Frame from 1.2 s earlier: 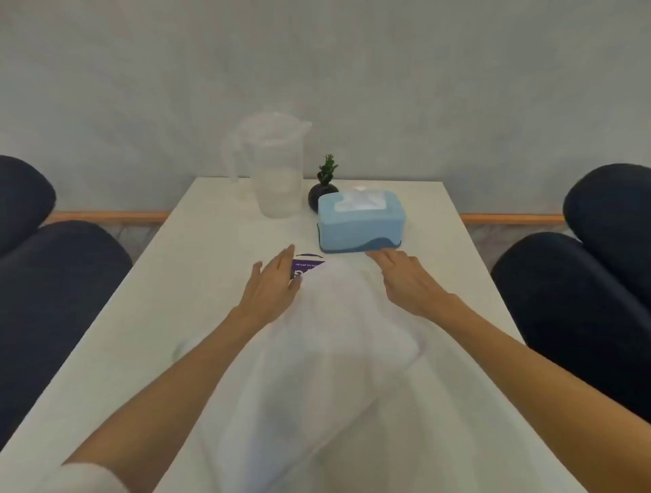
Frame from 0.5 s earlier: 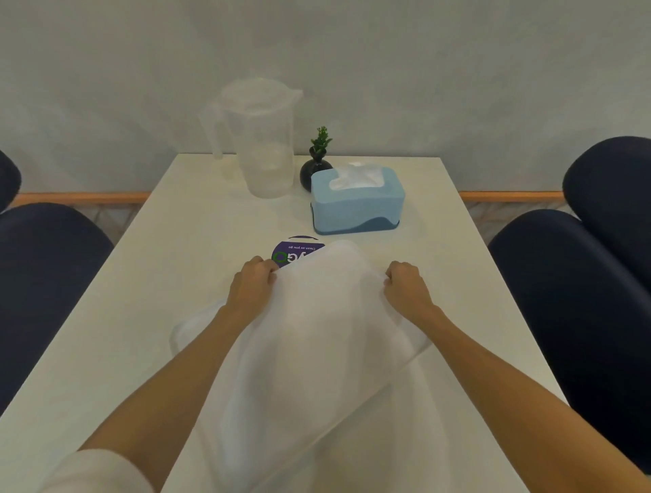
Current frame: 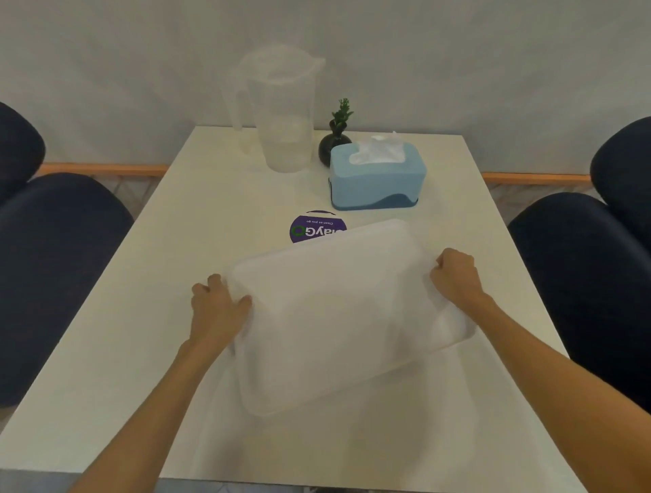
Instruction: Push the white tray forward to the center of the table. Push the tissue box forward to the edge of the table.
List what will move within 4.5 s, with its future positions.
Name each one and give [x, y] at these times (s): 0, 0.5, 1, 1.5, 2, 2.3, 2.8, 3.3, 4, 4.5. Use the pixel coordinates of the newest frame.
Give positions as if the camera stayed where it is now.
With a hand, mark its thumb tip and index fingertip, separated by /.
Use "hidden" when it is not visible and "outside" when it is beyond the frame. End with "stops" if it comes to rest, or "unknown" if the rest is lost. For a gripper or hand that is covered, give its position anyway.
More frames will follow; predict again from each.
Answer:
white plastic tray: [346, 312] [375, 302] [412, 291] [406, 290] [416, 297] stops
blue tissue box: [376, 176] [376, 176] [376, 176] [376, 176] [376, 176] [376, 176] [408, 169] [431, 144] [430, 137] [435, 135]
left hand: [248, 297]/[218, 280] [274, 285]/[272, 275] [327, 265]/[327, 256] [328, 265]/[325, 256] [333, 186]/[321, 179] [339, 155]/[319, 164] [378, 160]/[369, 171] [406, 131]/[397, 145] [404, 123]/[396, 139] [400, 132]/[387, 147]
right hand: [442, 269]/[441, 269] [488, 282]/[482, 278] [528, 277]/[535, 281] [523, 275]/[530, 274] [504, 193]/[500, 193] [435, 161]/[438, 154] [450, 158]/[449, 149] [470, 135]/[469, 128] [467, 128]/[466, 122] [476, 139]/[483, 138]

